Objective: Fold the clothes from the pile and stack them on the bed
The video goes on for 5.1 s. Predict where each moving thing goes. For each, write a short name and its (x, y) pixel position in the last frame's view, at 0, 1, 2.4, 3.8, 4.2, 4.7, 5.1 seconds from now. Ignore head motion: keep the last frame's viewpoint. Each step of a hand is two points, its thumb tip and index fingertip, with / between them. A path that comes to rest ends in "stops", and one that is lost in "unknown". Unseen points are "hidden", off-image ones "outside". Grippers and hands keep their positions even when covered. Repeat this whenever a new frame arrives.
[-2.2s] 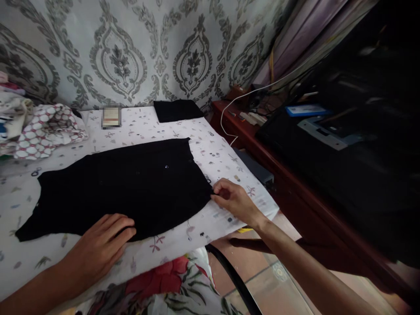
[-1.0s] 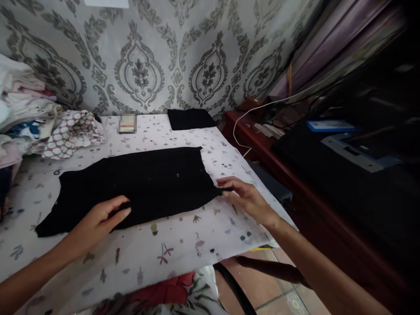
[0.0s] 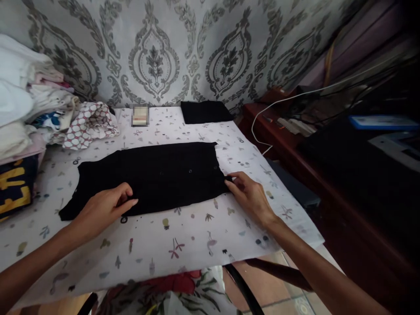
black sleeveless garment: (151, 179) (154, 184) (156, 185) (156, 189) (156, 193) stops
left hand: (137, 197)/(130, 199) (139, 214)/(145, 205) (136, 219)/(145, 215) (139, 228)/(140, 231) (138, 243)/(133, 257) (150, 244)/(152, 249) (157, 252)/(166, 250)
right hand: (226, 180)/(227, 179) (242, 198)/(247, 197) (271, 199)/(242, 200) (231, 214)/(227, 213) (233, 218)/(229, 215) (240, 222)/(240, 228) (219, 235)/(208, 223)

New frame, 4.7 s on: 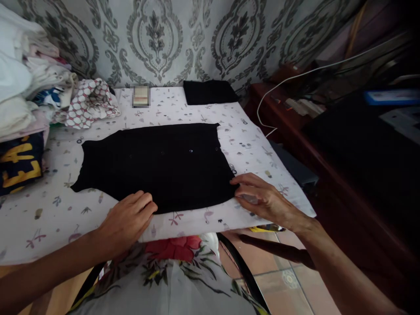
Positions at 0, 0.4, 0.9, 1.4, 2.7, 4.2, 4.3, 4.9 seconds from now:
black sleeveless garment: (156, 167) (156, 168) (155, 169) (153, 157) (152, 156) (157, 156) stops
left hand: (152, 211)/(155, 217) (159, 218)/(167, 218) (144, 216)/(156, 219) (149, 171)/(147, 173) (148, 169)/(146, 169) (100, 174)/(103, 161) (87, 166)/(87, 158) (90, 158)/(84, 162)
right hand: (237, 195)/(236, 201) (216, 205)/(206, 195) (229, 200)/(219, 195) (231, 166)/(232, 169) (227, 162)/(225, 153) (169, 188)/(157, 164) (153, 193)/(139, 168) (142, 122)/(135, 125)

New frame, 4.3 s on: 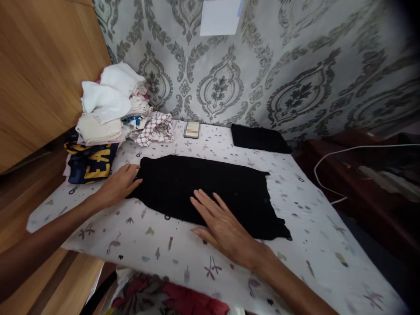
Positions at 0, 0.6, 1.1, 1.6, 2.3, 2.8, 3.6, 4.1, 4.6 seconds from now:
black sleeveless garment: (203, 191) (203, 191) (216, 192) (224, 193) (224, 195) (222, 194) (240, 198) (247, 198) (248, 203)
left hand: (142, 179)/(142, 170) (145, 172)/(139, 173) (179, 164)/(176, 157) (183, 172)/(185, 167) (193, 198)/(196, 183) (180, 175)/(174, 171) (252, 177)/(253, 167) (272, 186)/(276, 176) (279, 195)/(269, 179)
right hand: (194, 228)/(188, 197) (200, 156)/(189, 154) (205, 158)/(192, 155) (192, 166)/(192, 158) (197, 161)/(195, 156) (210, 159)/(207, 156) (268, 164)/(243, 155) (303, 173)/(274, 159) (308, 170)/(289, 162)

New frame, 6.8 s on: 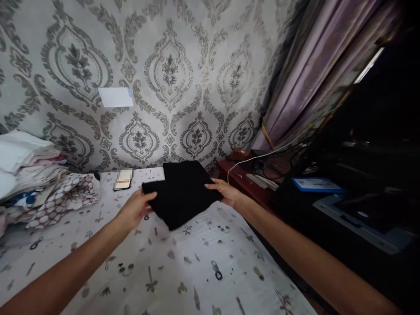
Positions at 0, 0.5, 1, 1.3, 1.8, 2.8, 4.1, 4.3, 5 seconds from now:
black sleeveless garment: (182, 199) (186, 172) (186, 167) (186, 169) (183, 168) (181, 171) stops
navy shirt with yellow letters: outside outside outside outside outside outside (87, 289) (95, 289) (101, 290)
left hand: (159, 193)/(157, 187) (171, 165)/(170, 167) (172, 159)/(169, 155) (174, 167)/(169, 160) (179, 180)/(177, 171) outside (59, 314)/(71, 303) (15, 308)/(39, 295) outside
right hand: (203, 187)/(201, 183) (201, 166)/(202, 167) (203, 166)/(202, 160) (200, 166)/(200, 160) unknown

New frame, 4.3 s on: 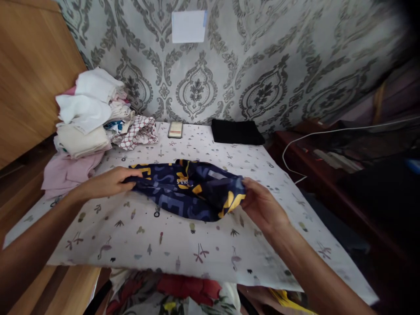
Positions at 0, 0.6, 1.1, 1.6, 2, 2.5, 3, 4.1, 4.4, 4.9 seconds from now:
navy shirt with yellow letters: (187, 188) (180, 195) (190, 157) (201, 164) (187, 200) (183, 196) (184, 179) (193, 195) (193, 197) (187, 194)
left hand: (137, 185)/(143, 185) (150, 208)/(158, 205) (136, 123)/(127, 128) (115, 159)/(109, 161) (141, 201)/(141, 203) (154, 150)/(152, 152) (173, 163)/(175, 160) unknown
right hand: (236, 183)/(241, 191) (219, 206)/(222, 188) (252, 144)/(257, 147) (271, 160)/(265, 164) (250, 184)/(252, 194) (221, 147)/(221, 149) (203, 175)/(203, 172) (252, 297)/(237, 276) (200, 167)/(193, 158) (228, 154)/(226, 150)

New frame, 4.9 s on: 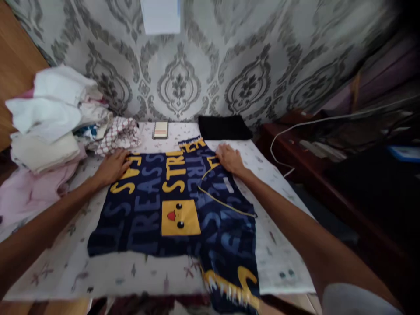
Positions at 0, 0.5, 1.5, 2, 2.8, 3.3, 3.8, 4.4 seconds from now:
navy shirt with yellow letters: (174, 201) (171, 204) (171, 203) (174, 201) (171, 191) (172, 190) (172, 190) (175, 188)
left hand: (131, 164)/(131, 154) (136, 221)/(144, 199) (132, 248)/(146, 244) unknown
right hand: (215, 154)/(213, 149) (217, 226)/(212, 207) (247, 310)/(229, 285) (261, 306)/(238, 282) (228, 185)/(234, 196) (222, 182)/(218, 182) (212, 192)/(205, 179) (199, 202)/(198, 183)

